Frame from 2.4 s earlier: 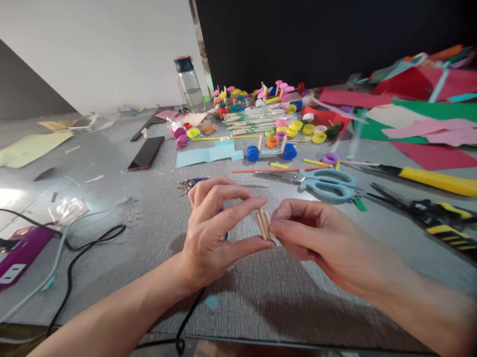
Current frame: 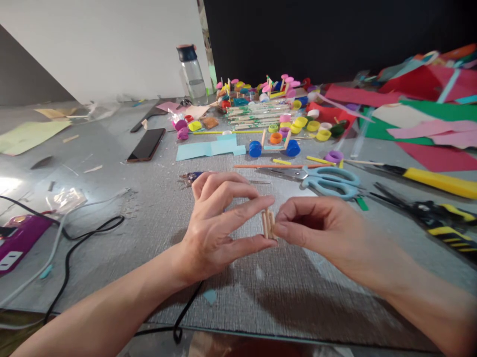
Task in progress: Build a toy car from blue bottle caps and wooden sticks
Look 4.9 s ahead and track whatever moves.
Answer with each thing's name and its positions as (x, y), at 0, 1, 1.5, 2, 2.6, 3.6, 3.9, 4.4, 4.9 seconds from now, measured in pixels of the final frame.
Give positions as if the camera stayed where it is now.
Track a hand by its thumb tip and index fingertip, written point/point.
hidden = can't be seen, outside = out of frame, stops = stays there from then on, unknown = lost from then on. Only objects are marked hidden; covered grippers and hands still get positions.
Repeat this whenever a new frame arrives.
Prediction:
small bundle of short wooden sticks: (268, 223) (270, 226) (272, 228) (269, 229) (264, 221) (261, 228) (258, 218) stops
left hand: (279, 243)/(279, 202) (277, 244)/(279, 206) (278, 247)/(279, 208) (272, 244)/(285, 216) (263, 232)/(271, 218) (263, 236)/(254, 226) (246, 194)/(242, 198) (239, 182)/(242, 181) (255, 230)/(253, 225)
right hand: (266, 231)/(278, 243) (269, 225)/(277, 239) (272, 229)/(282, 244) (289, 188)/(297, 209) (278, 216)/(275, 219) (277, 222)/(278, 228) (293, 196)/(291, 205) (269, 218)/(271, 216) (262, 217)/(260, 206)

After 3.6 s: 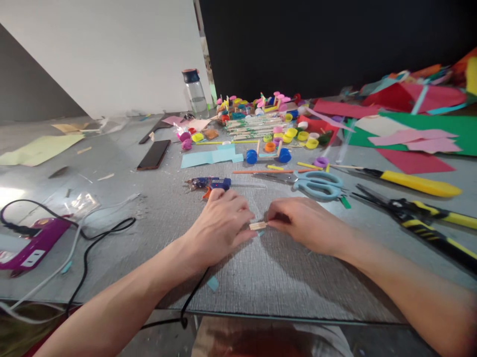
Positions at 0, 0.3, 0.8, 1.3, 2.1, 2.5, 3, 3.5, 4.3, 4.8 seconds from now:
small bundle of short wooden sticks: (258, 226) (255, 217) (255, 217) (253, 217) (259, 219) (257, 218) (260, 220) (258, 219) (259, 219) (253, 219)
left hand: (259, 231)/(251, 223) (242, 193)/(240, 197) (236, 183)/(239, 182) (251, 224)/(250, 221) (259, 228)/(252, 228) (250, 223)/(248, 226) (257, 229)/(254, 227) (251, 223)/(248, 224) (256, 224)/(250, 226) (239, 223)/(238, 224)
right hand: (271, 220)/(272, 225) (283, 196)/(283, 204) (265, 217)/(266, 215) (259, 216)/(257, 207) (267, 217)/(270, 222) stops

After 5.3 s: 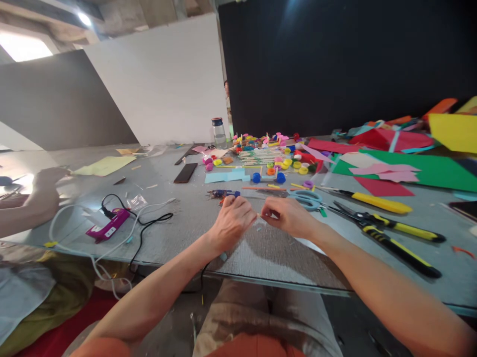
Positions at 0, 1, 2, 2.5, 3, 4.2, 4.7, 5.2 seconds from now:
toy car with blue bottle cap wheels: (268, 178) (268, 178) (268, 178) (268, 178) (268, 178) (269, 175) (267, 174) (250, 185)
left hand: (258, 217)/(252, 219) (243, 222)/(238, 224) (230, 282)/(237, 267) (198, 315)/(203, 322) (260, 222)/(257, 218) (264, 177)/(263, 172) (264, 173)/(264, 168) (239, 190)/(242, 174)
right hand: (264, 216)/(265, 218) (264, 212)/(266, 213) (323, 265)/(295, 254) (429, 331)/(405, 318) (298, 233)/(300, 237) (297, 194)/(296, 200) (294, 197)/(294, 202) (285, 209)/(284, 212)

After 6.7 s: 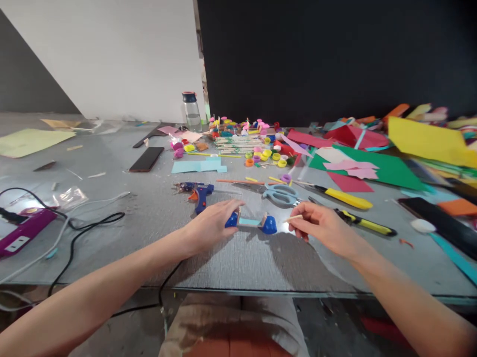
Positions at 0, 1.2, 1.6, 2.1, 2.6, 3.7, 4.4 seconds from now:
small bundle of short wooden sticks: (289, 225) (271, 217) (273, 217) (276, 218) (277, 224) (283, 225) (177, 290)
left hand: (236, 228)/(246, 206) (271, 243)/(269, 240) (270, 241)/(268, 236) (269, 242)/(268, 238) (270, 243)/(267, 239) (270, 242)/(271, 230) (210, 281)/(220, 277)
right hand: (289, 219)/(293, 224) (272, 217)/(275, 220) (276, 217)/(274, 217) (278, 223)/(274, 221) (279, 228)/(277, 227) (283, 225)/(282, 232) (217, 257)/(211, 268)

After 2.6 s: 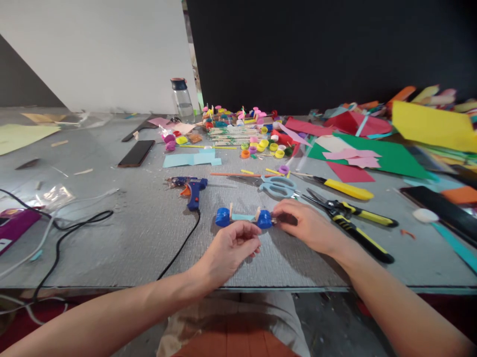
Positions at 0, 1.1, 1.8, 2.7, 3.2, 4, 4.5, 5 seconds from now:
small bundle of short wooden sticks: (273, 219) (275, 220) (170, 289) (239, 234) (250, 199) (244, 206) (239, 206) (243, 209)
black and yellow snips: (341, 211) (341, 211) (341, 211) (341, 211) (341, 211) (347, 220) (347, 221) (313, 219)
left hand: (264, 240)/(261, 235) (264, 239)/(266, 226) (193, 289)/(204, 284) (237, 236)/(247, 242) (249, 195)/(254, 203) (243, 205)/(243, 209) (240, 208)/(242, 209) (242, 211)/(245, 214)
right hand: (275, 223)/(272, 222) (278, 221)/(277, 228) (198, 264)/(191, 277) (306, 186)/(298, 187) (300, 170)/(304, 168) (359, 235)/(349, 216) (362, 238)/(350, 217) unknown

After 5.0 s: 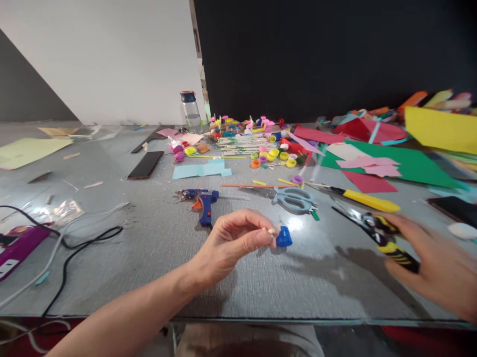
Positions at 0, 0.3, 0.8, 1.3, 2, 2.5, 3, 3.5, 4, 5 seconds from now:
small bundle of short wooden sticks: (272, 232) (271, 233) (268, 233) (269, 236) (271, 246) (269, 244) (267, 242) (255, 230) (254, 214) (252, 197)
black and yellow snips: (340, 235) (308, 235) (301, 236) (301, 238) (303, 243) (305, 249) (309, 239) (300, 232) (304, 234) (325, 189)
left hand: (273, 235)/(273, 238) (271, 236)/(272, 237) (269, 235)/(268, 240) (269, 235)/(268, 243) (273, 247)/(270, 260) (272, 256)/(268, 273) (269, 248)/(265, 248) (262, 234)/(261, 238) (268, 237)/(265, 243) (257, 200)/(256, 202)

